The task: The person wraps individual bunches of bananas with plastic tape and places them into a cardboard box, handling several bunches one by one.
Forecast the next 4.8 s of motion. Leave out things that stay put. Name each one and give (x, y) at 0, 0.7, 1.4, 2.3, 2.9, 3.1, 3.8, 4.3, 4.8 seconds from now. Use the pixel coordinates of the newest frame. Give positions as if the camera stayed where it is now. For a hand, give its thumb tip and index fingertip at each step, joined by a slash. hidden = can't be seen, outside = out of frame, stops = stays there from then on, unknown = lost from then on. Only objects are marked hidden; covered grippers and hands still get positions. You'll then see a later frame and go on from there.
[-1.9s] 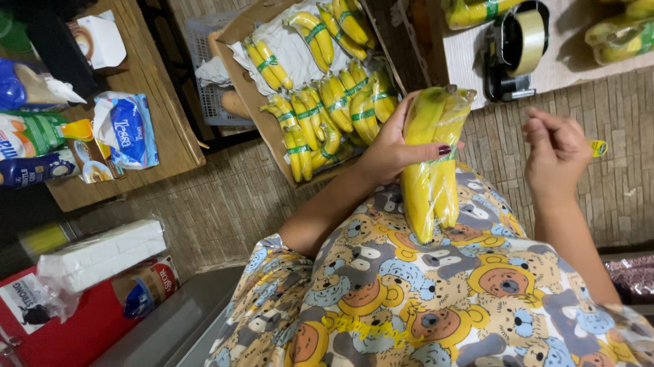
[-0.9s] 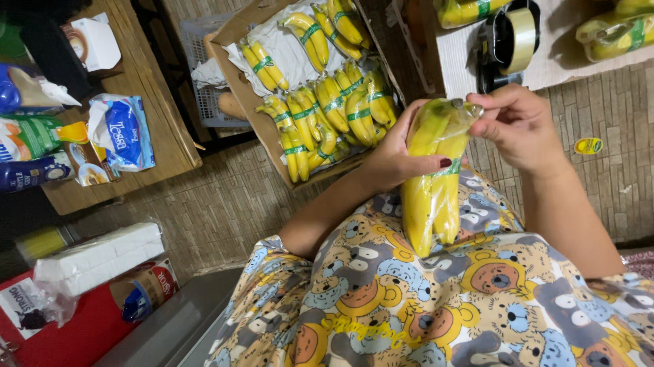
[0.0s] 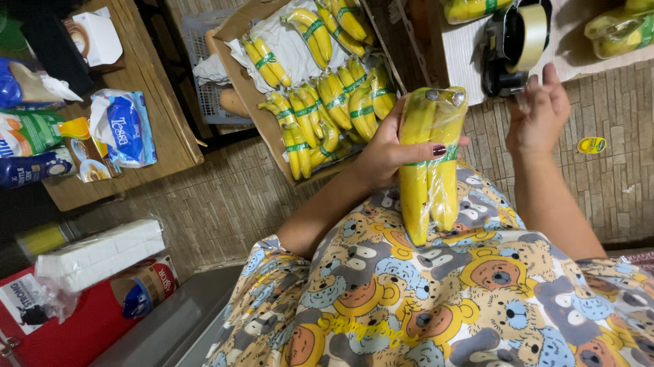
wrapped banana bunch with green band: (430, 159) (447, 158) (438, 138) (426, 109) (418, 104) (418, 101) (416, 92) (429, 102) (417, 105)
left hand: (441, 154)/(437, 101) (435, 144)/(438, 100) (424, 135)/(425, 83) (418, 124)/(427, 101) (413, 115)/(416, 89) (412, 110)/(424, 89) (405, 101)/(440, 83) (431, 119)/(420, 78) (409, 117)/(405, 81)
right hand: (531, 82)/(540, 65) (538, 113)/(535, 112) (450, 156)/(484, 85) (478, 123)/(469, 141) (522, 77)/(517, 90) (522, 94)/(542, 70) (520, 113)/(519, 118) (436, 143)/(485, 72) (440, 144)/(449, 102)

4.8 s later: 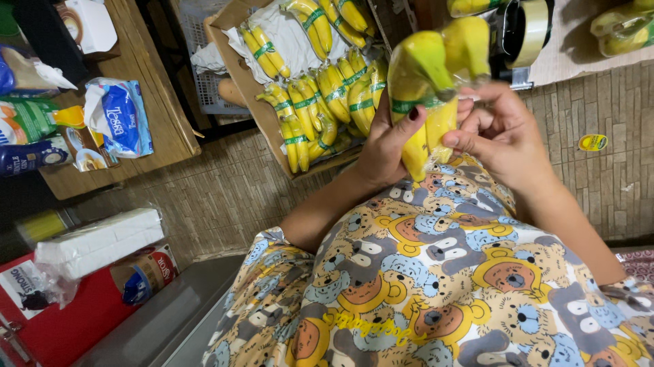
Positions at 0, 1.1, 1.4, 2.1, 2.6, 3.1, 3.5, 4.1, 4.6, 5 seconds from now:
wrapped banana bunch with green band: (427, 100) (399, 77) (307, 51) (296, 39) stops
wrapped banana pair with green band and sticker: (265, 50) (265, 50) (265, 50) (265, 50) (266, 47) (250, 26) (360, 73) (444, 169) (463, 182) (452, 177)
left hand: (420, 113)/(416, 75) (390, 84)/(421, 76) (315, 59)/(305, 59) (289, 39)/(292, 47) (289, 50)/(260, 59) (263, 39)/(257, 37) (369, 118)/(351, 77) (437, 133)/(477, 86) (456, 151)/(505, 104) (461, 134)/(473, 98)
right hand: (449, 141)/(461, 97) (414, 180)/(416, 109) (439, 125)/(451, 80) (413, 128)/(422, 103) (404, 132)/(413, 112) (380, 120)/(383, 91) (370, 95)/(368, 67) (453, 145)/(513, 99) (481, 150)/(484, 142) (570, 78)/(595, 59)

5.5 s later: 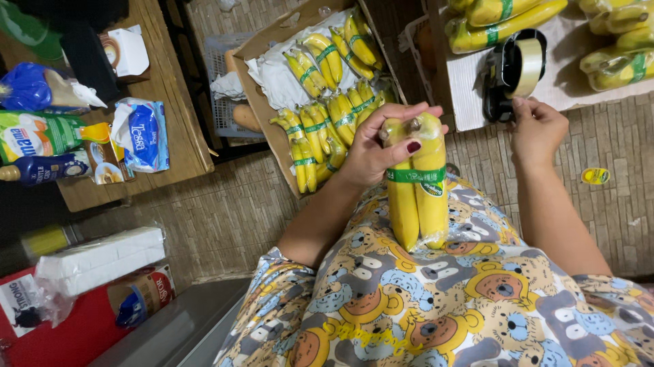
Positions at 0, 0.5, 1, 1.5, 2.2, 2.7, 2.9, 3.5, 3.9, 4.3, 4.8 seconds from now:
wrapped banana pair with green band and sticker: (417, 178) (419, 176) (426, 177) (428, 190) (421, 185) (438, 131) (429, 121) (444, 130) (449, 130) (431, 130) (427, 132)
left hand: (414, 150)/(420, 113) (423, 145)/(429, 111) (433, 147)/(442, 114) (447, 170)/(458, 124) (433, 152)/(432, 120) (429, 170)/(431, 115) (428, 148)/(418, 114) (448, 160)/(426, 115) (453, 183)/(430, 115) (434, 158)/(419, 119) (427, 157)/(411, 117)
right hand: (516, 98)/(512, 106) (515, 130)/(515, 134) (524, 141)/(530, 128) (461, 144)/(499, 91) (442, 137)/(445, 123) (452, 172)/(437, 151) (468, 205)/(464, 134) (461, 163)/(471, 164) (463, 140)/(492, 122) (517, 113)/(525, 108) (532, 106)/(534, 117)

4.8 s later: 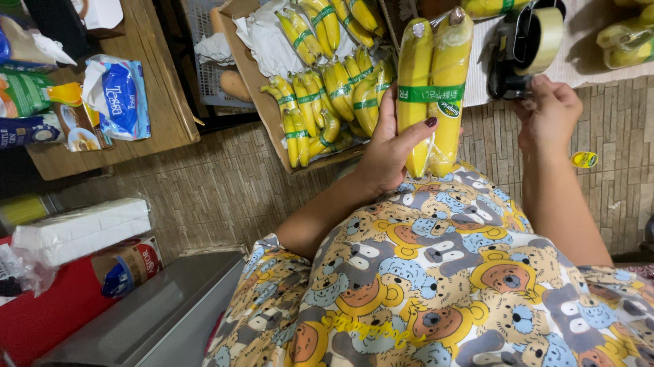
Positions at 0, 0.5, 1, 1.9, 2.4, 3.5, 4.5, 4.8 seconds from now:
wrapped banana pair with green band and sticker: (432, 95) (432, 91) (443, 93) (433, 85) (423, 88) (450, 137) (413, 126) (416, 132)
left hand: (431, 122)/(415, 79) (431, 120)/(420, 78) (443, 123)/(411, 69) (436, 110)/(436, 96) (423, 101)/(454, 98) (449, 168)/(449, 121) (407, 78)/(436, 83) (407, 121)/(451, 108)
right hand: (537, 77)/(539, 88) (524, 110)/(525, 116) (439, 139)/(507, 61) (463, 124)/(472, 96) (430, 156)/(445, 155) (456, 167)/(470, 132) (535, 73)/(573, 61) (527, 80)/(524, 87)

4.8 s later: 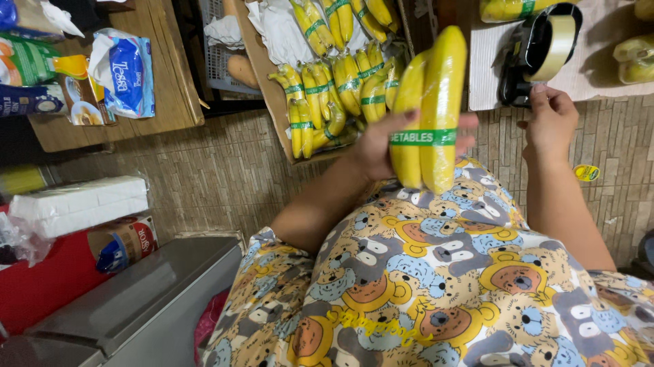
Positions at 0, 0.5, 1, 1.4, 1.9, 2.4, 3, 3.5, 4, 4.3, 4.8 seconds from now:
wrapped banana bunch with green band: (313, 28) (313, 28) (313, 28) (313, 28) (313, 28) (313, 28) (313, 28) (313, 28) (313, 28) (318, 26) (307, 10)
wrapped banana pair with green band and sticker: (425, 127) (433, 116) (444, 111) (455, 114) (438, 107) (513, 173) (335, 60) outside outside outside outside
left hand: (418, 115)/(463, 106) (432, 137)/(465, 119) (429, 132)/(468, 103) (445, 135)/(473, 105) (442, 149)/(461, 116) (499, 176)/(548, 154) (368, 95)/(351, 79) (283, 29)/(277, 34) (289, 38)/(280, 36) (300, 7)/outside outside
right hand: (539, 85)/(536, 92) (549, 96)/(556, 109) (538, 125)/(536, 127) (479, 179)/(563, 99) (467, 150)/(466, 126) (509, 155)/(494, 145) (420, 56)/(432, 14) (425, 55)/(447, 19) (434, 59)/(452, 31) (438, 63)/(454, 40) (444, 64)/(459, 46)

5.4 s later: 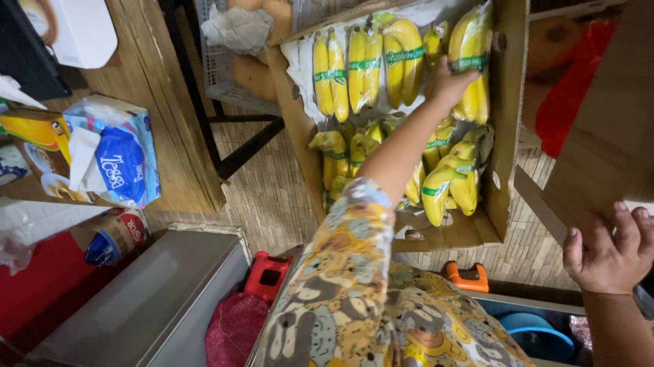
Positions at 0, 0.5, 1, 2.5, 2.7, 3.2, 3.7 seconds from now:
wrapped banana bunch with green band: (470, 64) (344, 83) (343, 51) (337, 81) stops
left hand: (478, 71)/(443, 55) (351, 87)/(339, 83) (347, 51)/(349, 54) (407, 75)/(389, 73) (426, 68)/(386, 64) (453, 75)/(419, 66) (455, 57)/(432, 42)
right hand: (575, 226)/(594, 211) (577, 228)/(588, 212) (579, 229)/(590, 207) (584, 231)/(582, 214) (587, 231)/(585, 216) (588, 229)/(587, 223) (585, 233)/(582, 217)

